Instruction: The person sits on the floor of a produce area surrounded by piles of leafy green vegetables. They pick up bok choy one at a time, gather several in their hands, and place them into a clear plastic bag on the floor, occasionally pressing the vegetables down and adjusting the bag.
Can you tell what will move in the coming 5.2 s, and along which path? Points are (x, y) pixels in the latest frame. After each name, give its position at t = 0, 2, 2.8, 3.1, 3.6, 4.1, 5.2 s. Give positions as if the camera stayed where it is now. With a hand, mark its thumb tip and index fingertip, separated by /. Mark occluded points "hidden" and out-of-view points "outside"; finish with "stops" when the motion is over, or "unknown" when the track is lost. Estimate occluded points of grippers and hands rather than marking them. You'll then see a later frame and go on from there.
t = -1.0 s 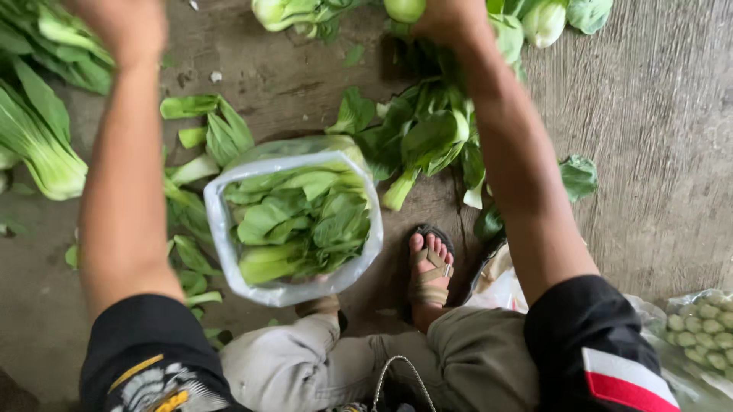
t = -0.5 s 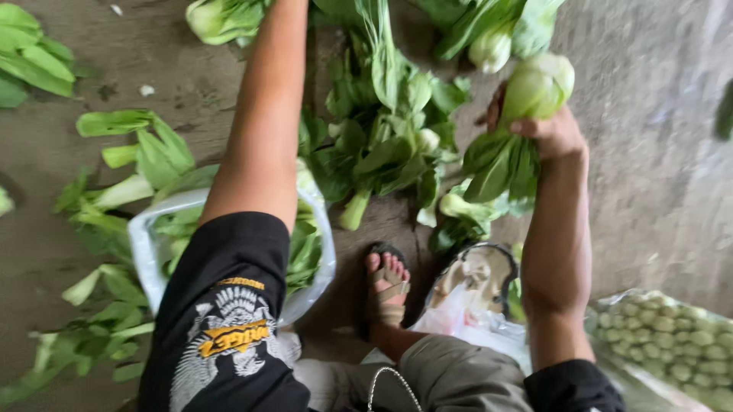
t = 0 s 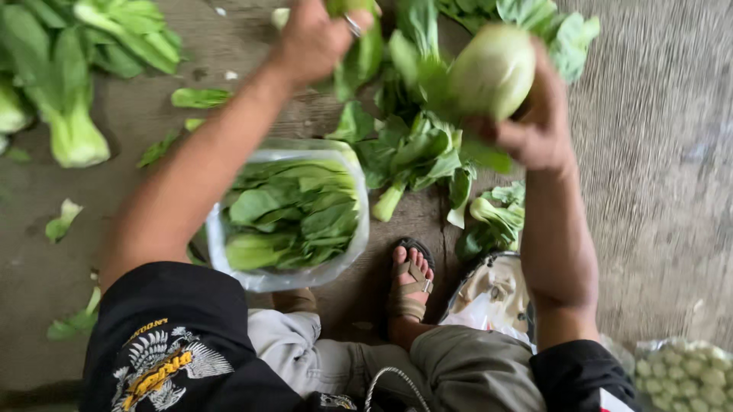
clear plastic bag: (289, 215) (289, 215) (289, 215) (286, 213) (289, 209) (279, 201) (263, 202)
bok choy with round pale base: (481, 86) (520, 231) (420, 223) (394, 229) (276, 218) (285, 178) (266, 199)
bok choy with round pale base: (356, 44) (503, 179) (407, 155) (381, 167) (266, 189) (272, 160) (270, 168)
right hand: (482, 136)/(495, 36) (543, 237)/(581, 119) (409, 256)/(409, 149) (407, 269)/(383, 158) (305, 240)/(276, 171) (274, 194)/(258, 125) (276, 231)/(273, 223)

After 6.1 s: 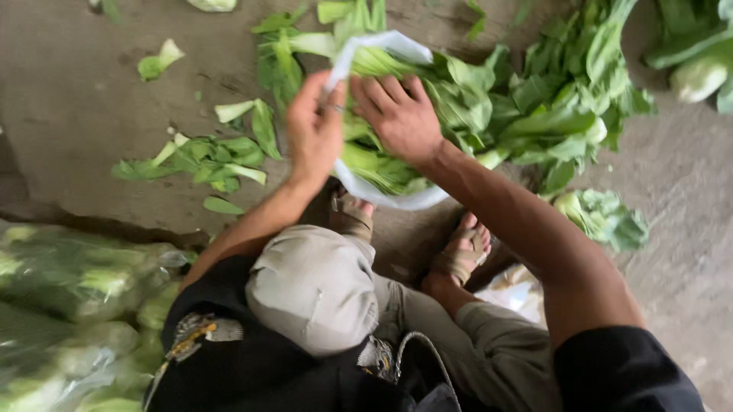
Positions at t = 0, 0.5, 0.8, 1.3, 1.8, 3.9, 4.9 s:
clear plastic bag: (389, 120) (390, 126) (392, 123) (412, 133) (400, 126) stops
left hand: (342, 89)/(343, 80) (342, 96)/(344, 87) (334, 94)/(335, 84) (357, 81)/(356, 47) (420, 144)/(425, 105) unknown
right hand: (363, 113)/(357, 79) (364, 163)/(348, 138) (346, 167)/(339, 136) (499, 122)/(495, 117) (479, 115)/(487, 113) (519, 152)/(533, 130) (658, 122)/outside

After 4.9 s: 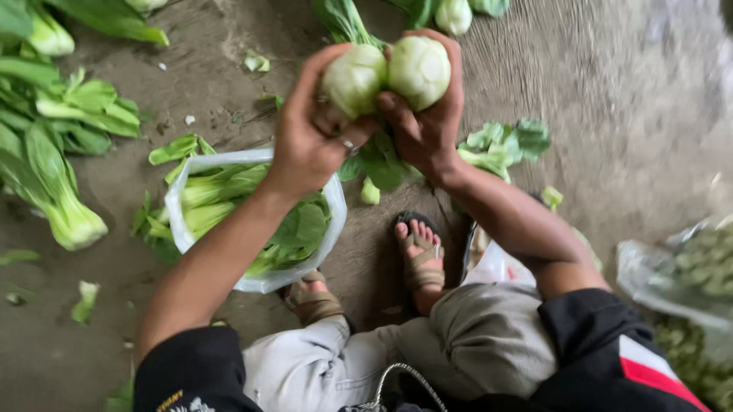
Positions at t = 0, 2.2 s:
pair of bok choy heads: (386, 86) (252, 97)
left hand: (379, 118)/(351, 26) (311, 90)/(306, 73)

